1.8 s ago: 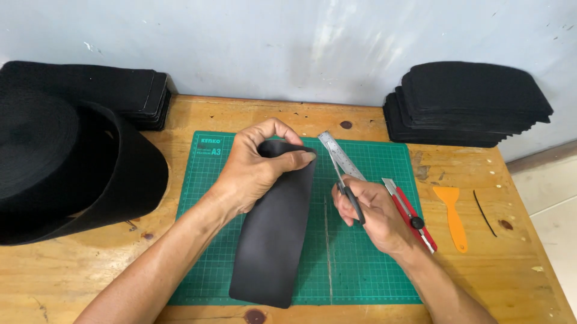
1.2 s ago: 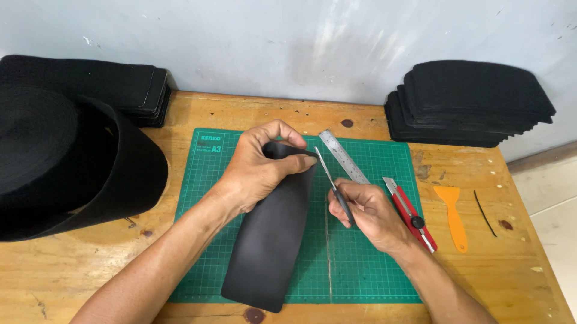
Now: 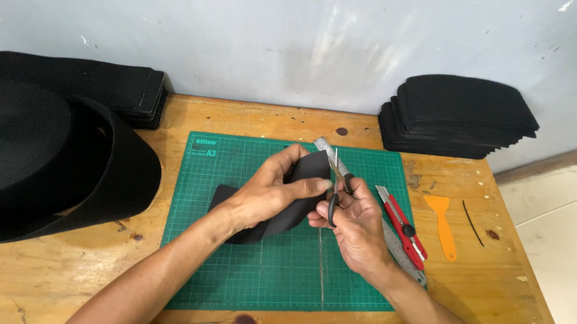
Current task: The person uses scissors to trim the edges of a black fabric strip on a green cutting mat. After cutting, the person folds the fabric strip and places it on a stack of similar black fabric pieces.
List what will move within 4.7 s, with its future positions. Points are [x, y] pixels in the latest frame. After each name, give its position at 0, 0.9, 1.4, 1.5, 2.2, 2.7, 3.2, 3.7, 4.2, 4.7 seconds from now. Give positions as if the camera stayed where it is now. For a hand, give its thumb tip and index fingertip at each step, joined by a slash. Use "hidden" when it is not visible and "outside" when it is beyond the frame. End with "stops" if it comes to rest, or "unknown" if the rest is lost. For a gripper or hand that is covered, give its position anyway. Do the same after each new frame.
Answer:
black fabric piece: [279, 214] [255, 213] [258, 218] [258, 219] [261, 221] [264, 216] [291, 211] [281, 236] [302, 214] [298, 209]
black-handled scissors: [337, 184] [329, 191] [328, 194] [328, 194] [327, 194] [327, 194] [327, 199] stops
left hand: [325, 184]/[313, 175] [300, 158]/[307, 162] [305, 161]/[311, 168] [304, 163]/[311, 169] [305, 164]/[313, 169] [310, 161]/[316, 168] [310, 167]/[318, 173] [321, 175]/[330, 178] [320, 175]/[329, 177] [316, 173]/[327, 180]
right hand: [319, 204]/[334, 188] [321, 204]/[327, 218] [318, 206]/[328, 220] [318, 207]/[328, 220] [317, 207]/[330, 222] [318, 205]/[327, 219] [319, 211]/[322, 227] [324, 214]/[322, 219] [323, 212]/[322, 223] [322, 211]/[322, 224]

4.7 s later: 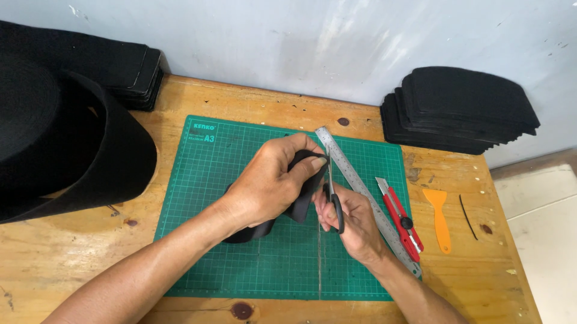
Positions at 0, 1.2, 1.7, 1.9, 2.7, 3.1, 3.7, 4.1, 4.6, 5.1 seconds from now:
black fabric piece: [300, 200] [276, 201] [267, 199] [262, 199] [272, 201] [274, 202] [276, 206] [271, 204] [264, 203] [261, 204]
black-handled scissors: [332, 191] [327, 193] [323, 192] [321, 191] [323, 191] [324, 190] [324, 192] stops
left hand: [320, 163]/[331, 171] [309, 168]/[315, 175] [302, 166]/[308, 172] [298, 167]/[304, 173] [304, 166]/[310, 174] [307, 165]/[312, 171] [304, 170]/[310, 178] [302, 167]/[309, 175] [297, 169]/[305, 178] [296, 172]/[303, 180]
right hand: [324, 202]/[322, 216] [320, 208]/[322, 222] [319, 210]/[325, 224] [315, 209]/[323, 222] [319, 204]/[321, 222] [319, 205]/[324, 222] [319, 205]/[322, 222] [318, 207]/[325, 222] stops

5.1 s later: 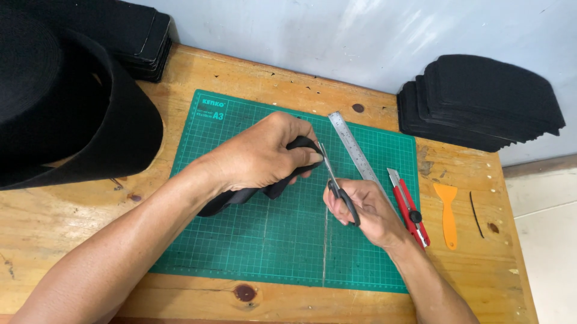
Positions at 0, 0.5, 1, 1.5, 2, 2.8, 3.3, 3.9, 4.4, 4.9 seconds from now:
black fabric piece: [273, 189] [272, 188] [273, 188] [283, 174] [285, 174] [291, 186] [289, 189] [286, 189] [283, 187] [283, 185]
black-handled scissors: [334, 183] [330, 182] [330, 182] [409, 157] [439, 159] [416, 178] [392, 179] [368, 179] [359, 178] [422, 157]
left hand: [312, 158]/[318, 167] [311, 158]/[315, 168] [312, 159]/[317, 169] [313, 132]/[318, 133] [323, 130]/[325, 126] [331, 149]/[337, 149] [330, 151]/[337, 152] [329, 152]/[335, 153] [327, 152]/[335, 152] [323, 143]/[327, 134]
right hand: [330, 200]/[338, 216] [323, 199]/[332, 214] [321, 198]/[334, 214] [380, 166]/[364, 186] [373, 166]/[365, 191] [343, 189]/[343, 206] [337, 190]/[339, 206] [340, 190]/[341, 210] [338, 191]/[342, 209] [375, 171]/[355, 180]

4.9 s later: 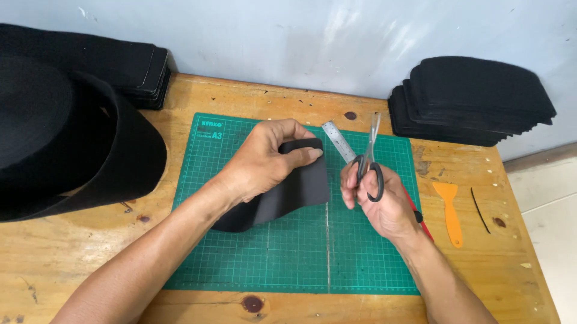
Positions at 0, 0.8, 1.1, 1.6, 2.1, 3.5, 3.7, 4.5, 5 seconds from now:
black fabric piece: [279, 195] [299, 194] [299, 196] [250, 213] [205, 186] [277, 202] [284, 205] [328, 119] [336, 114]
black-handled scissors: [370, 158] [373, 153] [412, 141] [397, 144] [404, 143] [395, 168] stops
left hand: [314, 152]/[317, 144] [321, 163]/[323, 152] [317, 165]/[321, 162] [288, 192]/[292, 194] [237, 158]/[228, 162] [312, 169]/[313, 174] [316, 177]/[316, 177] [269, 105]/[261, 107] [273, 113]/[269, 90]
right hand: [366, 174]/[350, 185] [354, 170]/[372, 156] [392, 150]/[381, 157] [392, 156]/[404, 153] [399, 158]/[415, 158] [366, 172]/[360, 165] [345, 183]/[341, 180] [406, 143]/[400, 141] [392, 153]/[399, 137]

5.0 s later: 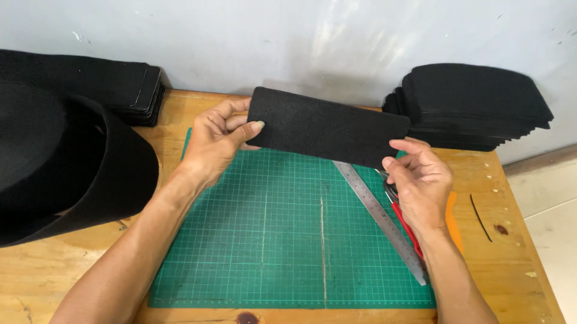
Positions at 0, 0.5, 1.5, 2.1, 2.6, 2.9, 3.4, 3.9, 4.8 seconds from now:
black fabric piece: [325, 127] [331, 133] [493, 91] [481, 90] [481, 90] [481, 90] [481, 90] hidden hidden
black fabric roll: [63, 162] [63, 162] [63, 162] [63, 162] [63, 162] [63, 162] [63, 162] [63, 162] outside
steel ruler: [373, 207] [373, 207] [373, 207] [373, 207] [373, 207] [373, 207] [373, 207] [392, 180] [394, 190]
red utility knife: [406, 225] [406, 225] [406, 225] [406, 225] [406, 225] [406, 225] [406, 225] [433, 201] [448, 216]
left hand: [263, 126]/[260, 104] [261, 129]/[262, 109] [430, 83]/[409, 79] [378, 103]/[366, 98] [247, 121]/[209, 109] [258, 104]/[247, 103] [265, 120]/[254, 106] [190, 141]/[194, 118] [256, 235]/[237, 204]
right hand: [386, 162]/[392, 146] [394, 155]/[398, 144] [544, 103]/[546, 92] [546, 77]/[558, 65] [370, 207]/[374, 184] [372, 249]/[371, 226] [380, 234]/[380, 212] [424, 206]/[425, 194] [299, 208]/[307, 172]

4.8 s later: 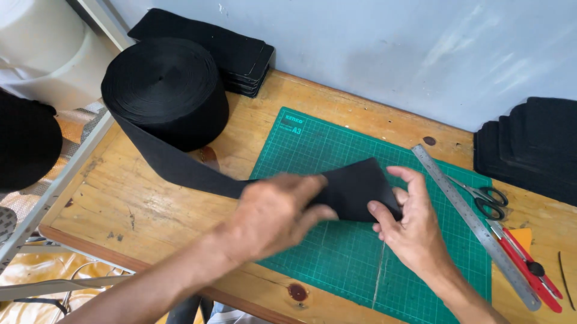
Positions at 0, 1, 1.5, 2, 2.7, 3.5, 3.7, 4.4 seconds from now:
black fabric roll: [167, 97] [155, 89] [154, 89] [283, 213] [293, 219] [278, 205] [279, 200] [291, 206]
left hand: [335, 214]/[322, 182] [192, 123]/[153, 69] [239, 207]/[245, 202] [235, 203]/[225, 192] [252, 224]/[235, 175] [383, 258]/[411, 226] [382, 276]/[417, 235] [443, 284]/[465, 241]
right hand: [372, 205]/[388, 174] [468, 268]/[469, 252] [468, 270]/[470, 257] [460, 277]/[460, 267] [462, 277]/[455, 272] [458, 272]/[466, 265] [464, 273]/[464, 267] [464, 284]/[471, 259]

